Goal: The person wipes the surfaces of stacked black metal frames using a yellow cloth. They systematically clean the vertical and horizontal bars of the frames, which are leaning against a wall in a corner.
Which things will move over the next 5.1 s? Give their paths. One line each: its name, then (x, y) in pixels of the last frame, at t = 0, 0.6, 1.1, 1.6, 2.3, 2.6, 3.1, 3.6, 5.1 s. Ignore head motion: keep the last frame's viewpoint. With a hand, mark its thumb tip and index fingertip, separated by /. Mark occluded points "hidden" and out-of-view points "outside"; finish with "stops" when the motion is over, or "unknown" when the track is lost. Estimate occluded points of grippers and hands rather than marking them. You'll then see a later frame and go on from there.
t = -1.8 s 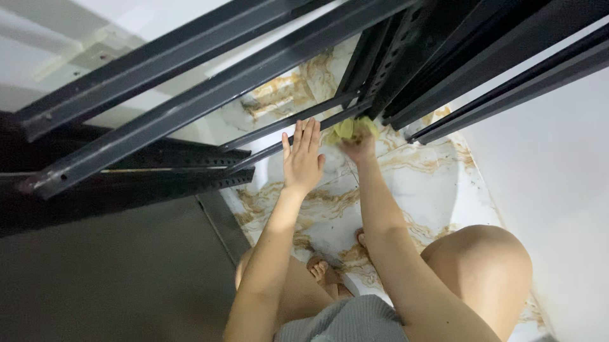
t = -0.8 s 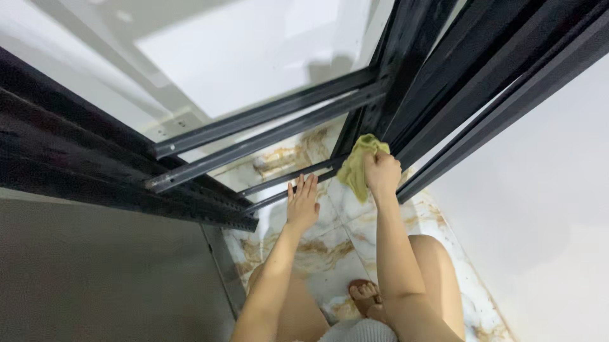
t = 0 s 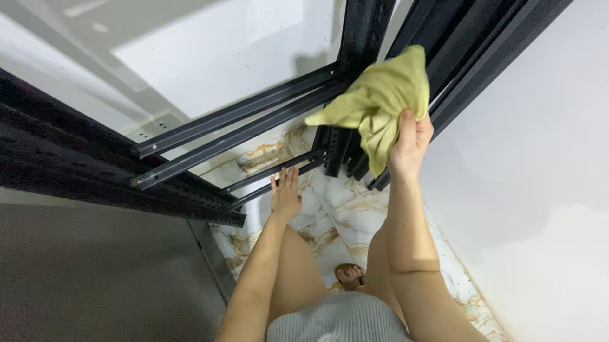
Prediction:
yellow cloth: (381, 103) outside hidden hidden hidden hidden hidden hidden hidden
black ladder-like metal frame: (243, 136) (243, 136) (243, 136) (227, 42) (304, 119) (467, 191) outside outside hidden
left hand: (299, 197)/(295, 169) (327, 161)/(336, 143) unknown
right hand: (404, 112)/(398, 97) outside unknown

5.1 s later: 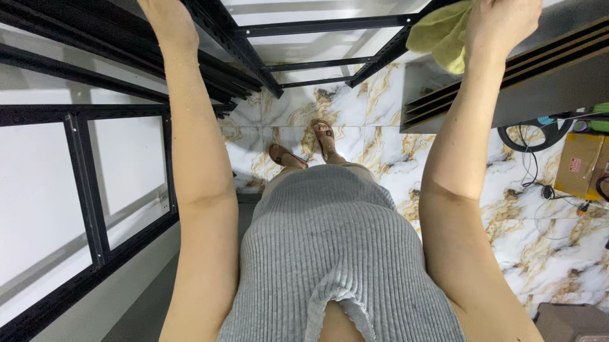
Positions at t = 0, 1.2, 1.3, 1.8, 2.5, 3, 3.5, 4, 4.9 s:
yellow cloth: hidden (429, 76) (416, 106) (188, 141) outside outside hidden hidden hidden

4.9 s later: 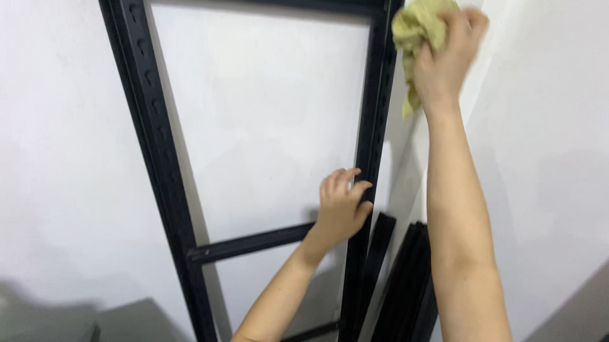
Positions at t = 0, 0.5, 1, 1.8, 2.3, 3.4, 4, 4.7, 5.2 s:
yellow cloth: (419, 30) hidden hidden (366, 226) (368, 229) (352, 280) outside (203, 300) outside
left hand: (368, 204)/(368, 184) (374, 209)/(381, 178) (372, 214)/(379, 179) (345, 244)/(343, 239) (333, 250)/(328, 219) (327, 251)/(327, 222) (284, 307)/(269, 293) outside/(187, 330) outside/(191, 329)

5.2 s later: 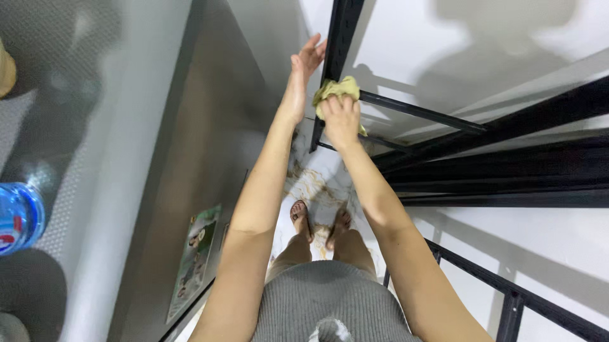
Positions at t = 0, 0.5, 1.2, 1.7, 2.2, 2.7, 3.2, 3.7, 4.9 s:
yellow cloth: (337, 92) (326, 124) (320, 124) (320, 146) (316, 144) (321, 167) (314, 150) (319, 168) (324, 147)
left hand: (290, 57)/(316, 33) (288, 116)/(303, 105) (292, 141)/(302, 116) (295, 141)/(309, 126) (298, 144)/(313, 129) (301, 145)/(312, 129) (313, 141)/(313, 129) (310, 145)/(312, 131) (314, 139)/(313, 130)
right hand: (329, 113)/(323, 102) (334, 141)/(330, 122) (319, 135)/(327, 121) (323, 148)/(326, 140) (318, 149)/(322, 139) (325, 167)/(322, 160) (314, 156)/(318, 145) (324, 164)/(324, 160) (325, 158)/(325, 150)

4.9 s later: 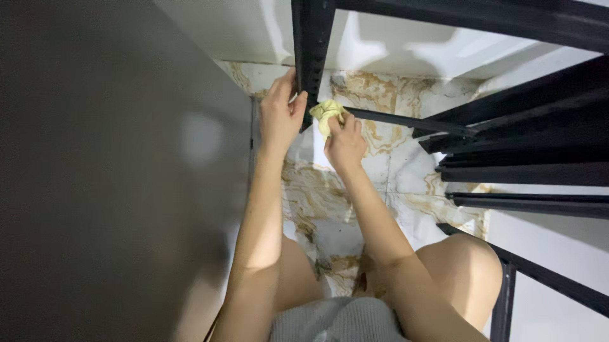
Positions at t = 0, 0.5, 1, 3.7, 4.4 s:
yellow cloth: (327, 115) (321, 120) (341, 120) outside (460, 137)
left hand: (302, 94)/(294, 68) (300, 95)/(294, 70) (300, 94)/(292, 69) (595, 76)/outside (601, 70)/outside
right hand: (333, 139)/(331, 122) (338, 143)/(329, 127) (347, 137)/(345, 124) outside (451, 156)/(473, 143)

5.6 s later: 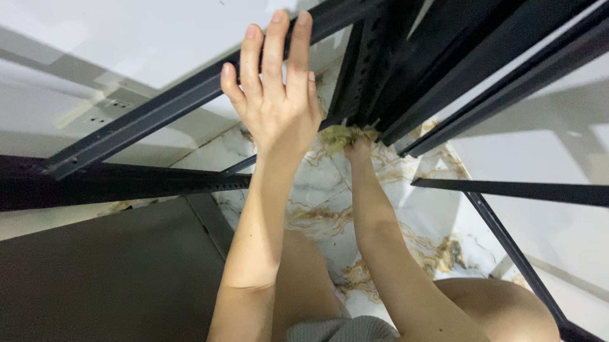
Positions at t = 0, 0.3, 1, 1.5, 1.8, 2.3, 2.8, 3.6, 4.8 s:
yellow cloth: (341, 138) (343, 128) (363, 101) (369, 161) (379, 152) (266, 68) (67, 211) (360, 55) hidden
left hand: (302, 69)/(301, 22) (298, 69)/(299, 20) (292, 84)/(290, 19) (291, 114)/(299, 46) (268, 121)/(253, 87) (107, 188)/(48, 177) (93, 193)/(55, 177) (85, 194)/(21, 191) unknown
right hand: (359, 129)/(362, 122) (355, 120)/(366, 111) (375, 104)/(385, 80) (374, 147)/(387, 131) (394, 91)/(441, 57) (275, 69)/(260, 38) (101, 181)/(45, 173) outside unknown

